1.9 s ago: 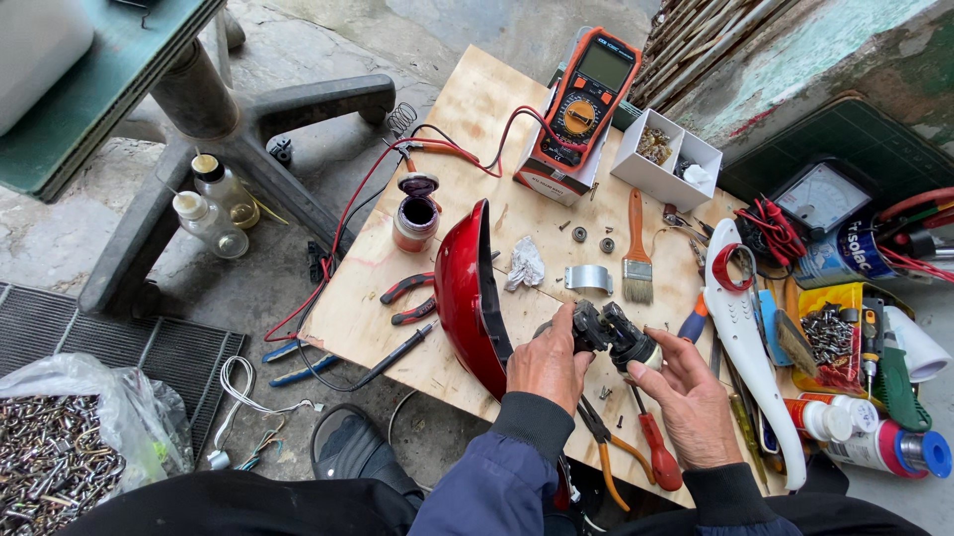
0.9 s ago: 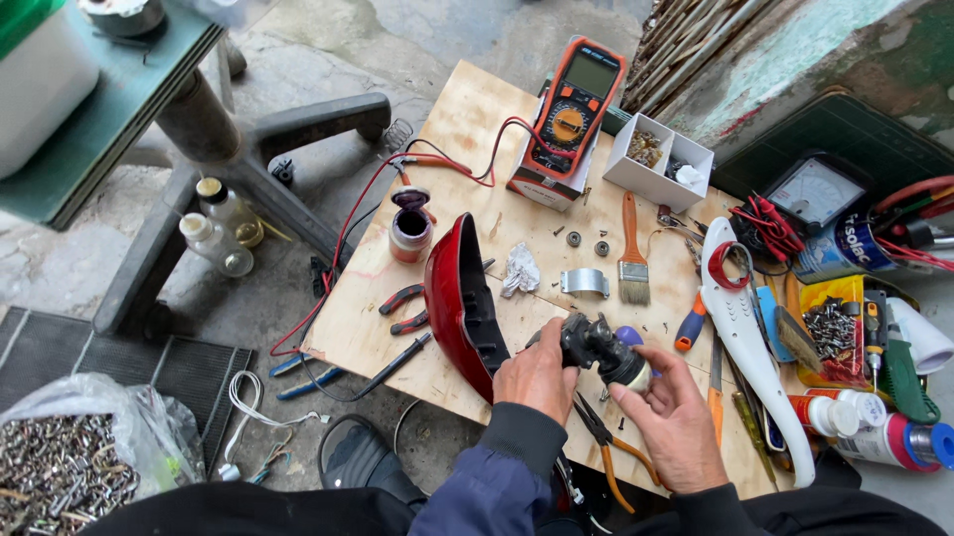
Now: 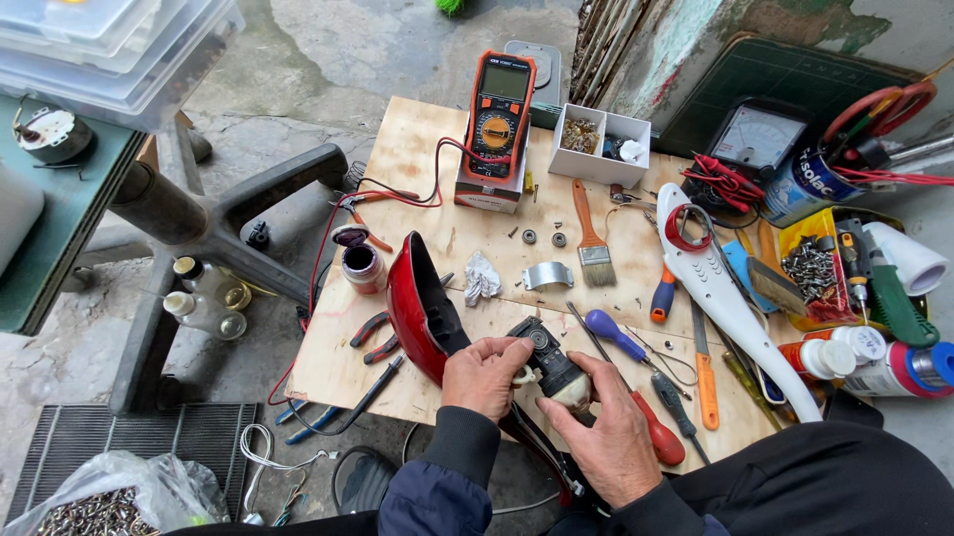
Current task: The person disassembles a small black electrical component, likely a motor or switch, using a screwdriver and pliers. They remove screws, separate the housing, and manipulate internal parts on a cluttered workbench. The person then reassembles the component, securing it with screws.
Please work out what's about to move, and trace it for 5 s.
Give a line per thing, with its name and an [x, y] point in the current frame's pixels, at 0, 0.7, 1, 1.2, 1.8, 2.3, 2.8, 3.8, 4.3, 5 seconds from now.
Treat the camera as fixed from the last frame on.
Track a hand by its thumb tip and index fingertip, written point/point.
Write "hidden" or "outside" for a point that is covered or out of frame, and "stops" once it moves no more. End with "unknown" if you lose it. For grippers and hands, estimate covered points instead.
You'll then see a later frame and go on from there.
small cream plastic ring: [523, 377] [519, 377] [520, 377] [520, 376] [521, 379] [515, 375] [506, 353] [534, 342] stops
left hand: [531, 343]/[523, 346] [531, 342]/[523, 355] [531, 341]/[522, 356] [527, 343]/[520, 352] [530, 345]/[522, 352] [514, 352]/[514, 354] [499, 362]/[492, 337] [524, 342]/[519, 339] [530, 348]/[526, 336] [516, 340]/[525, 331]
right hand: [546, 403]/[569, 355] [561, 346]/[549, 345] [553, 378]/[551, 348] [549, 378]/[550, 344] [562, 352]/[551, 348] [551, 346]/[547, 354] [552, 345]/[548, 354] [551, 345]/[549, 357] [558, 346]/[551, 358] [551, 341]/[548, 360]

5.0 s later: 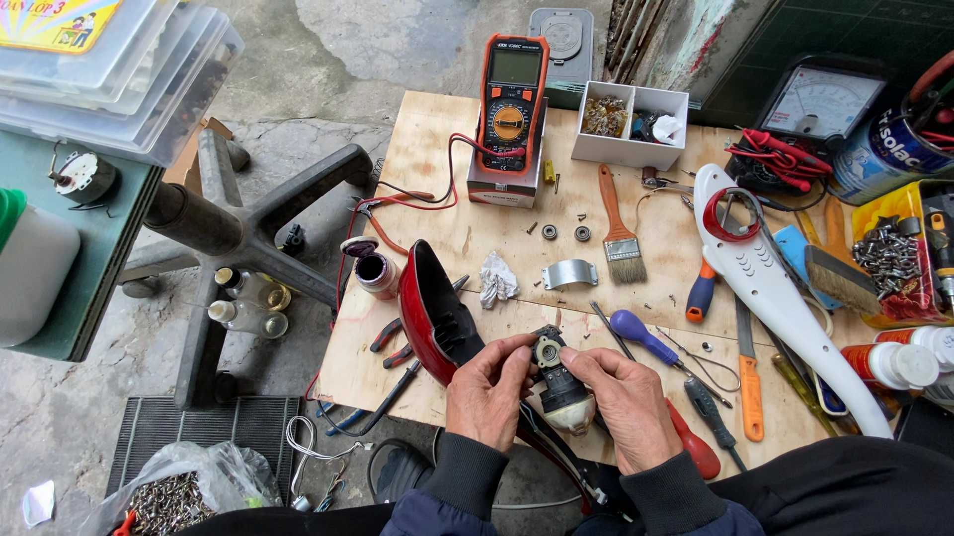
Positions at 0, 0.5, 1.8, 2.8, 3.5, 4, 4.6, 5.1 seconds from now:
small cream plastic ring: [547, 353] [546, 352] [580, 340] [572, 339] [574, 335] [587, 338] [594, 333] [583, 340]
left hand: [523, 351]/[536, 339] [541, 370]/[534, 344] [533, 360]/[531, 347] stops
right hand: [563, 350]/[559, 370] [562, 353]/[560, 372] [595, 348]/[593, 350] [591, 346]/[588, 344] [594, 345]/[593, 341] [603, 340]/[600, 324] [604, 339]/[595, 306] [588, 338]/[589, 323]

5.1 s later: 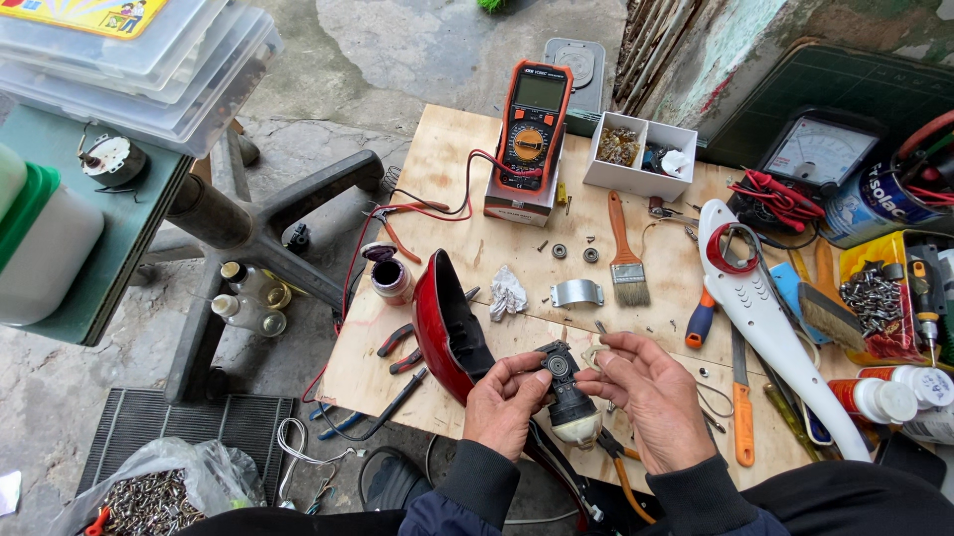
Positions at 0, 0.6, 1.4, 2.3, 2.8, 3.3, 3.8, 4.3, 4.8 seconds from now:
small cream plastic ring: [595, 357] [570, 357] [560, 366] [586, 360] [580, 366] [558, 368] stops
right hand: [600, 356]/[600, 341] [574, 356]/[578, 349] [568, 356]/[574, 350] [582, 380]/[594, 370] [582, 389]/[584, 379] [573, 361]/[569, 361] [564, 358]/[567, 362] [561, 353]/[562, 353] [557, 393]/[570, 357]

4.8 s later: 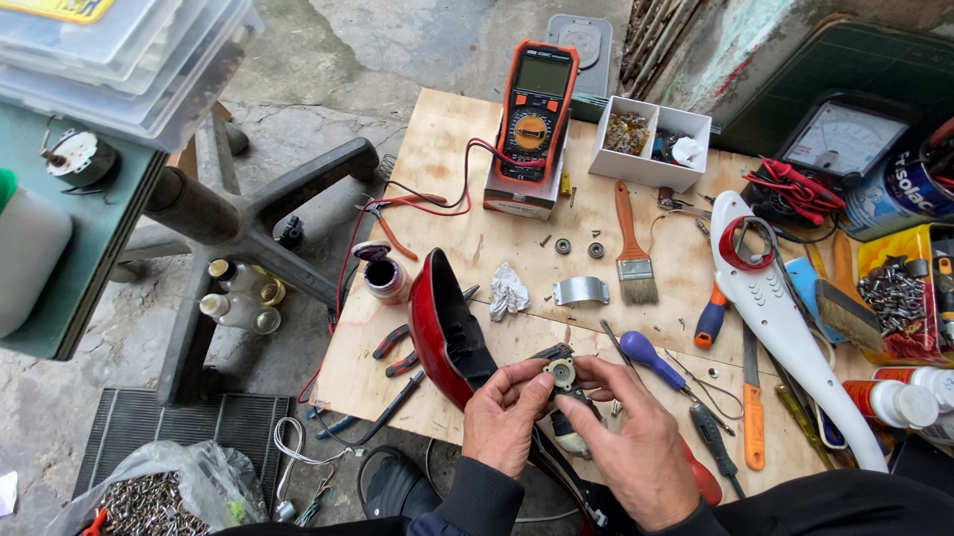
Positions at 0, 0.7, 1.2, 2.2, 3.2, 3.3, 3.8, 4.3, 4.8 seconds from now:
black motor assembly with cream end cap: [568, 396] [571, 395] [576, 389] [540, 390] [548, 394] [549, 394] [553, 397] [559, 400] [564, 399]
small cream plastic ring: [560, 372] [559, 374] [557, 372] [518, 360] [524, 365] [527, 366] [532, 368] [541, 372] [546, 372]
left hand: [548, 378]/[547, 367] [549, 378]/[549, 361] [546, 378]/[548, 360] [515, 363]/[511, 344] [521, 371]/[518, 351] [522, 370]/[520, 350] [527, 373]/[525, 352] [535, 375]/[535, 357] [540, 375]/[538, 358]
right hand: [562, 404]/[576, 365] [570, 391]/[569, 359] [566, 394]/[570, 356] [730, 405]/[719, 397] [652, 398]/[657, 396] [649, 402]/[656, 389] [605, 322]/[606, 276] [596, 290]/[596, 263] [677, 319]/[672, 311]

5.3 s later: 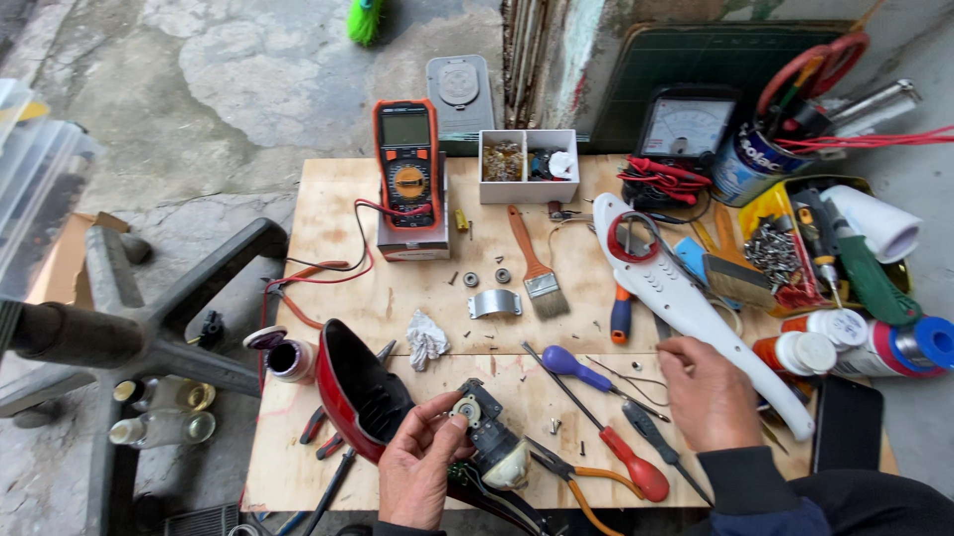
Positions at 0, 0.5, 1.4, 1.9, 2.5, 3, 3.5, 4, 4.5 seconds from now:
purple-handled screwdriver: [575, 369] [575, 369] [614, 355] [673, 356] stops
right hand: [664, 358]/[659, 352] [649, 392]/[644, 393] [620, 383]/[635, 373] [676, 375]/[694, 385] [680, 369]/[696, 354] [612, 412]/[608, 410] [521, 385]/[527, 375] [520, 376]/[527, 371] [520, 387]/[525, 378]

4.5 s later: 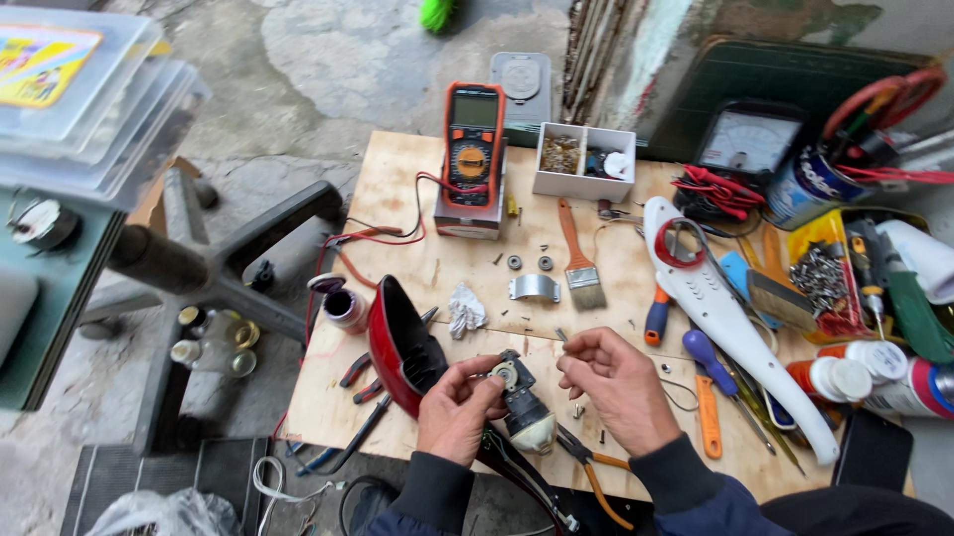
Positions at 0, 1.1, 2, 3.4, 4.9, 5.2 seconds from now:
small screw: [565, 354] [518, 359] [516, 360] hidden hidden hidden
right hand: [560, 362]/[565, 355] [522, 364]/[521, 358] [521, 367]/[517, 364] [522, 367]/[522, 364] [513, 363]/[521, 365] [560, 334]/[558, 326]

